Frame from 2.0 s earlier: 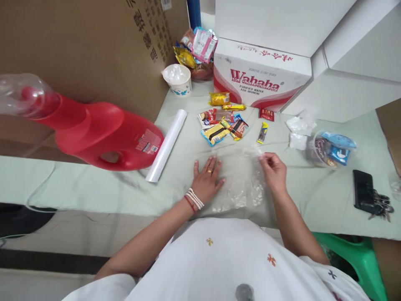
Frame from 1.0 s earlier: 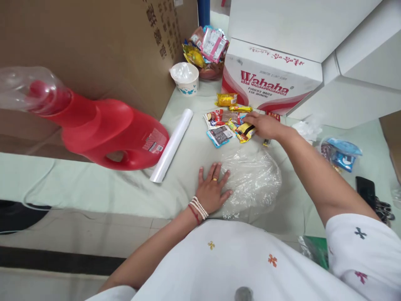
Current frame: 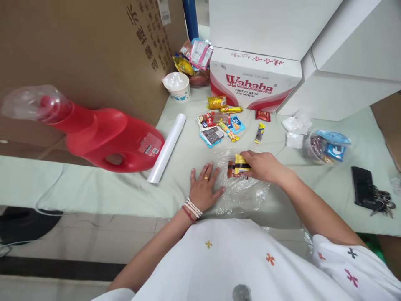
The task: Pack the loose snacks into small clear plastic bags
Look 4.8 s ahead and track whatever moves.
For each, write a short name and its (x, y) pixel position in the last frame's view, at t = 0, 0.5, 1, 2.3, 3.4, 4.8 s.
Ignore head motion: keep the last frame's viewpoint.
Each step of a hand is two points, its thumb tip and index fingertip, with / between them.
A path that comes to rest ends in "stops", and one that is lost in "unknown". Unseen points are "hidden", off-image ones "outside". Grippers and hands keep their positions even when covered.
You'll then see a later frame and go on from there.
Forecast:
clear plastic bag: (243, 184) (243, 184) (240, 182) (240, 170) (249, 168) (254, 174)
yellow and brown snack packets: (239, 166) (239, 175) (243, 174) (242, 169) (242, 168) (239, 175)
left hand: (223, 188)/(219, 169) (219, 187)/(222, 173) (216, 198)/(221, 198) (235, 183)/(246, 179) (240, 168)/(239, 159) (243, 180)/(241, 168)
right hand: (241, 174)/(239, 158) (245, 179)/(237, 167) (261, 200)/(256, 196) (251, 175)/(244, 180) (259, 164)/(261, 165) (287, 150)/(288, 150)

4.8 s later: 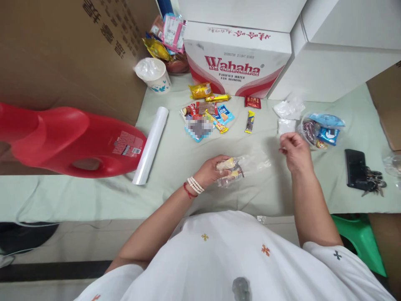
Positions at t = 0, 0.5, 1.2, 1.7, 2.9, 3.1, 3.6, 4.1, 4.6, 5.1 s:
clear plastic bag: (243, 167) (235, 164) (230, 156) (349, 129) (339, 129) (366, 121) (386, 99) (382, 98) stops
yellow and brown snack packets: (230, 169) (231, 162) (230, 156) (350, 129) (339, 129) (366, 120) (386, 99) (382, 98) stops
clear plastic tub of snacks: (321, 131) (321, 131) (321, 131) (321, 131) (327, 123) (346, 114) (368, 96) (365, 99) stops
clear plastic bag: (287, 126) (287, 126) (287, 126) (287, 126) (287, 126) (287, 126) (287, 126) (262, 140) (237, 158) (220, 167)
left hand: (233, 173)/(232, 161) (230, 169)/(231, 159) (230, 159)/(233, 146) (208, 167)/(211, 162) (209, 176)/(208, 175) (210, 176)/(207, 175) (211, 175)/(208, 175) (226, 169)/(224, 168) (225, 161)/(221, 169) (219, 160)/(217, 173)
right hand: (278, 139)/(280, 138) (246, 162)/(244, 163) (229, 170)/(230, 153) (366, 123)/(364, 116) (321, 142)/(319, 141) (351, 132)/(345, 133) (337, 109)/(338, 107) (263, 144)/(263, 146) (257, 150)/(258, 151) (226, 168)/(227, 166)

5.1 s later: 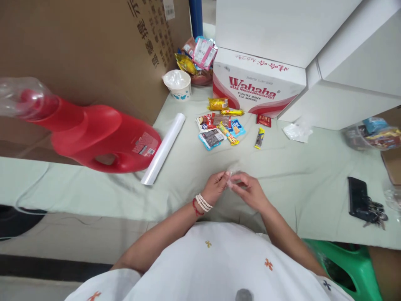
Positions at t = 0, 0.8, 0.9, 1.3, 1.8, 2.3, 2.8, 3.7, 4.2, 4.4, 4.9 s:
clear plastic bag: (230, 178) (239, 182) (240, 181) (233, 184) (240, 181) (243, 169) (250, 171) (246, 175) (243, 188) (238, 185) (252, 162)
left hand: (231, 171)/(225, 184) (212, 170)/(209, 175) (217, 171)/(213, 176) (211, 179)/(206, 180) (228, 163)/(225, 171) (218, 163)/(218, 170) (230, 159)/(230, 166) (220, 161)/(218, 174) (215, 170)/(213, 179) (214, 159)/(208, 170) (233, 160)/(232, 169)
right hand: (236, 181)/(237, 178) (289, 164)/(281, 170) (276, 166)/(262, 177) (248, 172)/(250, 174) (261, 177)/(263, 177) (257, 169)/(256, 172) (245, 175)/(247, 178) (268, 172)/(267, 177) (250, 176)/(249, 167) (253, 166)/(252, 169) (271, 170)/(269, 177)

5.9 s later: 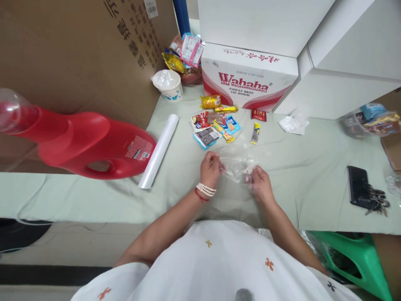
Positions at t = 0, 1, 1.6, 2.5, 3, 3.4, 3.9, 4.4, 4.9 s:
clear plastic bag: (238, 167) (237, 178) (237, 178) (237, 178) (237, 178) (237, 178) (237, 182) (245, 177) (249, 170)
yellow and orange snack bar: (222, 131) (223, 132) (253, 124) (250, 131) (253, 136) (233, 174) (237, 171) (241, 177) (240, 173)
yellow and dark snack stick: (255, 134) (255, 134) (255, 126) (252, 131) (255, 138) (236, 180) (240, 178) (243, 179) (240, 177)
golden yellow snack bar: (226, 109) (226, 109) (226, 109) (249, 128) (254, 135) (237, 187) (240, 191) (244, 184) (240, 181)
left hand: (219, 154)/(219, 160) (220, 198)/(220, 173) unknown
right hand: (247, 169)/(248, 177) (234, 136)/(237, 134) (251, 133)/(259, 130) (256, 136)/(260, 132) (258, 148)/(257, 140) (245, 193)/(238, 171) (261, 198)/(257, 199) (266, 180)/(266, 183) (256, 197)/(252, 182)

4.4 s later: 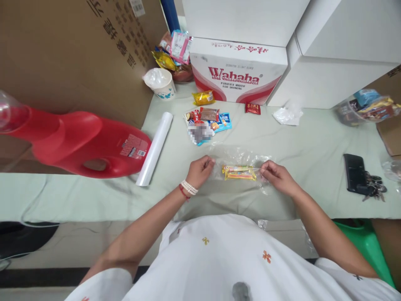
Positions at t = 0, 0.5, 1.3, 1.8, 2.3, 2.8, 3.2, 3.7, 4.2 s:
clear plastic bag: (239, 169) (243, 161) (237, 163) (234, 173) (240, 168) (243, 171) (237, 166) (300, 141) (359, 104)
yellow and orange snack bar: (237, 170) (236, 167) (242, 165) (233, 170) (238, 167) (241, 166) (237, 165) (300, 140) (359, 104)
yellow and dark snack stick: (239, 172) (236, 170) (243, 169) (234, 174) (238, 173) (244, 173) (269, 160) (298, 145) (358, 106)
golden yellow snack bar: (240, 176) (237, 174) (245, 175) (233, 179) (239, 178) (245, 177) (270, 161) (298, 144) (358, 107)
left hand: (214, 161)/(213, 168) (217, 155)/(219, 156) (230, 172)/(235, 168) (204, 155)/(209, 152) (236, 177)/(238, 176) (241, 181)/(243, 172) (226, 171)/(229, 164) (222, 166)/(221, 165) unknown
right hand: (261, 171)/(262, 175) (251, 188)/(247, 174) (242, 154)/(239, 155) (242, 180)/(234, 182) (241, 182)/(235, 184) (260, 168)/(259, 169) (228, 182)/(232, 166) (307, 140)/(305, 136) (386, 80)/(375, 100)

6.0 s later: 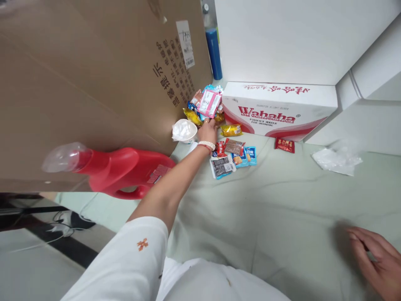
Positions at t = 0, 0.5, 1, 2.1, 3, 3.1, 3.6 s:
pink translucent plastic bowl: (207, 117) (209, 141) (253, 144) outside outside stops
heap of assorted snack packets: (204, 104) (205, 130) (261, 151) (255, 154) stops
clear plastic bag: (336, 160) (336, 160) (336, 160) (336, 160) (331, 161) (331, 161) (270, 229)
left hand: (216, 126)/(216, 125) (216, 156)/(215, 157) (223, 146)/(222, 157) (215, 203)/(220, 199) (210, 224)/(217, 223) (210, 228)/(216, 226) (272, 234)/(267, 229)

